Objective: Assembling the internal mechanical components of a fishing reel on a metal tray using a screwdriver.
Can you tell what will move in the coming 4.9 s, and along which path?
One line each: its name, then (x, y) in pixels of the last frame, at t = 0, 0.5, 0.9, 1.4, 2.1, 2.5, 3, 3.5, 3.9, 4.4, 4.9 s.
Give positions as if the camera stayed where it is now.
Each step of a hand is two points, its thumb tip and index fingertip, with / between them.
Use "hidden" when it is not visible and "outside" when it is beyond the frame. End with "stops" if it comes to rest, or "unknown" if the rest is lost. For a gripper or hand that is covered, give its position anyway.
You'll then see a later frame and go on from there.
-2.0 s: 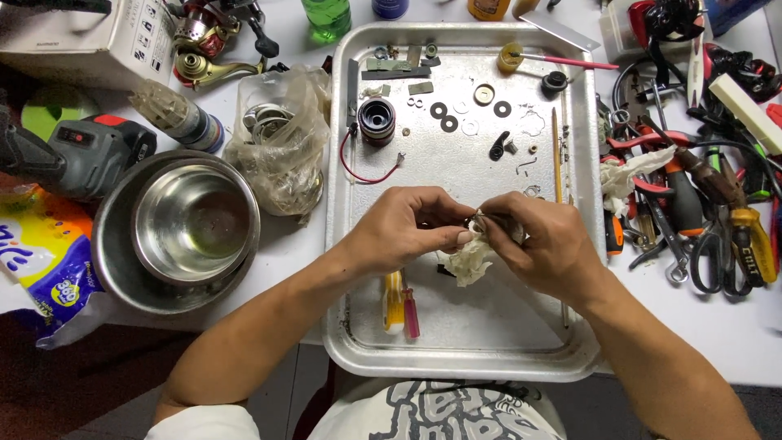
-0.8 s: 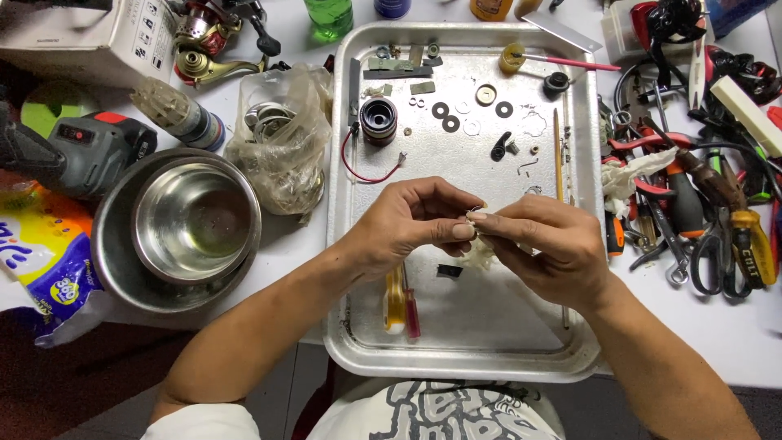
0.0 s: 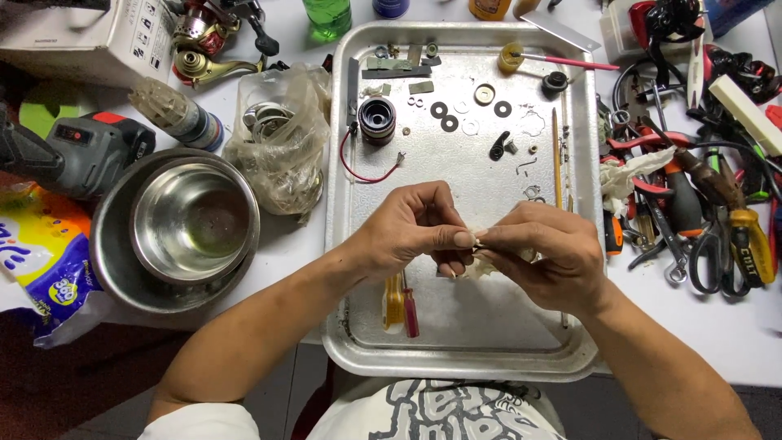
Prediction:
crumpled stained tissue: (481, 265) (485, 265) (486, 266) (489, 264) (486, 265) (483, 266) (549, 236) (539, 193) (534, 168) (517, 165) (540, 228)
small black plastic piece: (475, 246) (476, 240) (477, 235) (479, 233) (473, 226) (472, 234) (445, 245) (447, 272) stops
black reel bail arm with round end: (499, 147) (499, 147) (499, 147) (499, 147) (499, 147) (499, 147) (499, 147) (499, 147) (499, 147) (496, 147) (471, 167)
left hand: (470, 240)/(460, 229) (468, 232)/(461, 221) (473, 238)/(466, 224) (471, 243)/(468, 226) (465, 235)/(471, 214) (467, 234)/(471, 219) (453, 253)/(452, 248) (464, 252)/(447, 241) (455, 230)/(449, 227) (452, 229)/(449, 220) (450, 202)/(442, 162)
right hand: (480, 247)/(475, 241) (493, 241)/(492, 238) (495, 240)/(496, 234) (500, 224)/(499, 211) (486, 241)/(483, 226) (484, 241)/(479, 230) (575, 191)/(572, 175) (527, 154)/(528, 131) (526, 154)/(524, 132) (518, 151)/(502, 129) (483, 182)/(479, 170)

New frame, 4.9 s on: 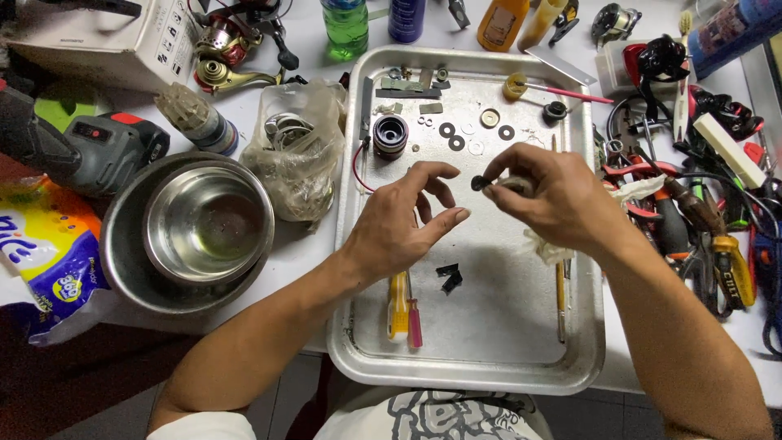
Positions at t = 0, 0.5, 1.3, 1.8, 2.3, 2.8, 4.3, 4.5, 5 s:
crumpled stained tissue: (545, 242) (553, 279) (507, 242) (529, 254) (505, 243) (514, 254) (509, 266) (512, 262) (495, 243)
black reel bail arm with round end: (481, 182) (478, 226) (485, 246) stops
left hand: (463, 214)/(457, 176) (476, 226)/(487, 204) (481, 257)/(491, 230) (482, 263)/(493, 239) (483, 263)/(490, 239) (482, 259)/(489, 238) (483, 259)/(487, 238) (484, 260)/(490, 241) (483, 264)/(483, 242)
right hand: (492, 197)/(488, 186) (514, 232)/(506, 211) (502, 252)/(504, 238) (509, 250)/(510, 238) (511, 252)/(503, 248) (500, 254)/(499, 240) (497, 261)/(495, 243) (496, 257)/(498, 244) (493, 254)/(495, 246)

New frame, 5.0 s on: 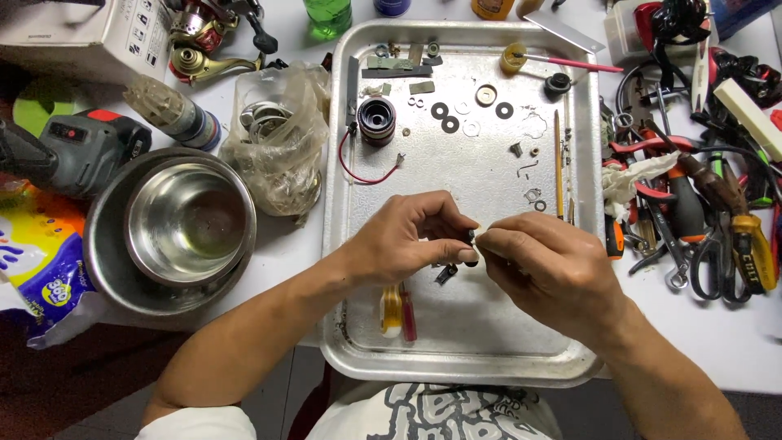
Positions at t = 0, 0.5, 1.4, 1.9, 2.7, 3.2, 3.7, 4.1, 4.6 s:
crumpled stained tissue: (483, 237) (484, 243) (506, 265) (516, 277) (506, 266) (502, 252) (505, 232) stops
black reel bail arm with round end: (470, 246) (472, 251) (479, 258) (459, 214) (467, 216) (471, 219) (469, 218) (480, 223) (478, 228)
left hand: (471, 259)/(472, 236) (472, 265)/(478, 244) (476, 274)/(485, 247) (456, 226)/(463, 207) (463, 234)/(461, 220) (465, 228)/(469, 214) (465, 229)/(472, 215) (477, 232)/(484, 218) (476, 242)/(481, 226)
right hand: (481, 249)/(482, 240) (487, 265)/(485, 251) (495, 246)/(496, 253) (516, 228)/(507, 224) (496, 232)/(489, 220) (505, 233)/(499, 221) (504, 218)/(503, 206) (496, 212)/(498, 211) (605, 180)/(609, 179)

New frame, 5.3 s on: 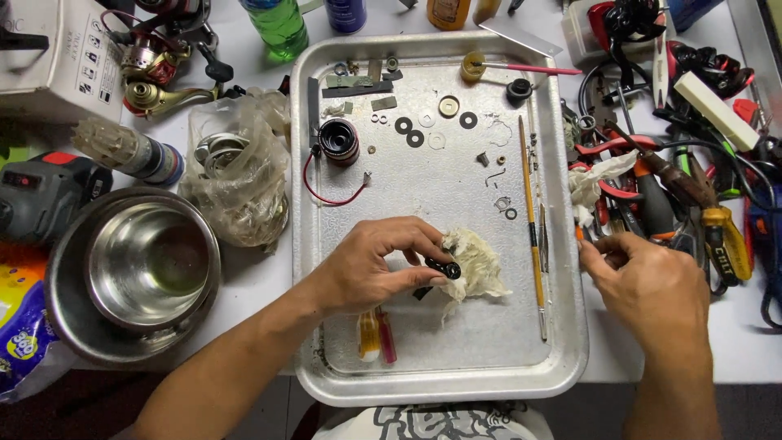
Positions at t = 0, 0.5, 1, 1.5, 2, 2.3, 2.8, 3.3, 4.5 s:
crumpled stained tissue: (472, 264) (465, 266) (443, 268) (455, 252) (459, 288) (451, 292) (467, 292) (467, 299) (476, 303)
small black and orange screwdriver: (580, 236) (688, 272) (507, 248) (507, 246) (503, 241) (489, 253) (503, 248) (493, 251) (515, 250)
right hand: (579, 247)/(601, 256) (687, 273)/(724, 267) (531, 250)/(525, 233) (482, 262)/(473, 233) (474, 248)/(473, 234) (461, 255)/(455, 244) (473, 251)/(463, 246) (461, 265)/(455, 251) (482, 265)/(478, 258)

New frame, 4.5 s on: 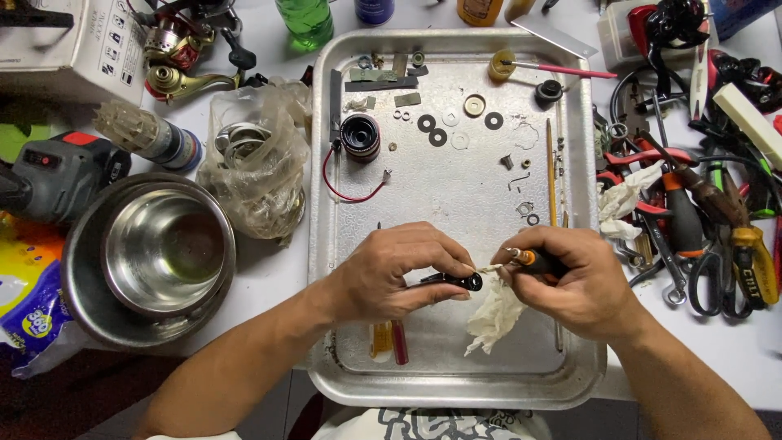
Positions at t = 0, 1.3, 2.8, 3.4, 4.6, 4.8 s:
crumpled stained tissue: (495, 312) (465, 293) stops
black reel bail arm with round end: (466, 281) (433, 251) (439, 252) stops
small black and orange screwdriver: (539, 260) (518, 269) (499, 272) stops
left hand: (469, 292)/(472, 279) (449, 258)/(454, 251) (455, 265)/(456, 246) (450, 263)/(451, 238) (452, 264)/(455, 249) (454, 264)/(456, 250)
right hand: (503, 273)/(499, 266) (499, 279)/(497, 245) (487, 277)/(478, 255) (483, 279)/(478, 255) (483, 281)/(476, 257) (488, 275)/(479, 254)

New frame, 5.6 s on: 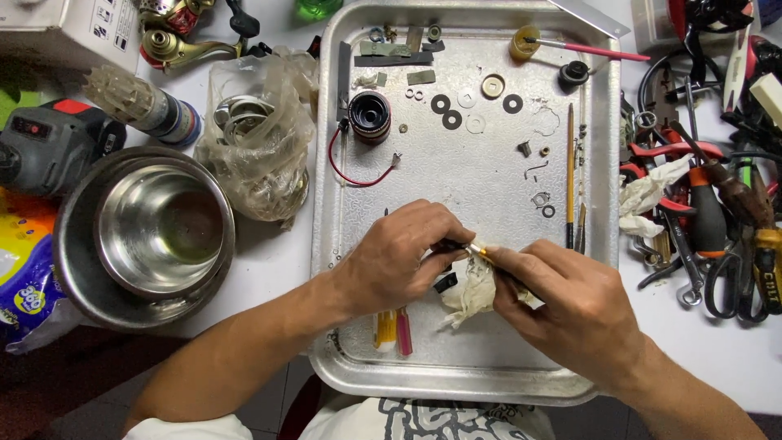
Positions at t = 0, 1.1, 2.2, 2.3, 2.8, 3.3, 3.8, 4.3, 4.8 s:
crumpled stained tissue: (474, 288) (477, 289) (515, 296) (517, 297) (526, 299) (527, 288) (491, 258) (491, 254) (486, 268)
black reel bail arm with round end: (448, 246) (449, 244) (468, 264) (469, 268) (470, 278) (468, 264) (458, 244) (458, 245) (446, 242)
small black and orange screwdriver: (507, 269) (501, 260) (559, 259) (562, 259) (566, 262) (561, 255) (500, 278) (489, 278) (542, 234)
left hand: (462, 256)/(469, 241) (464, 255)/(470, 239) (464, 286)/(474, 257) (465, 290)/(472, 260) (463, 297)/(470, 272) (463, 283)/(469, 261) (462, 261)/(476, 247) (469, 270)/(475, 245) (462, 255)/(467, 250)
right hand: (496, 273)/(490, 248) (506, 262)/(494, 246) (542, 267)/(525, 253) (546, 268)/(529, 251) (550, 270)/(530, 256) (551, 260)/(529, 257) (512, 288)/(498, 267) (503, 290)/(488, 269) (542, 252)/(547, 229)

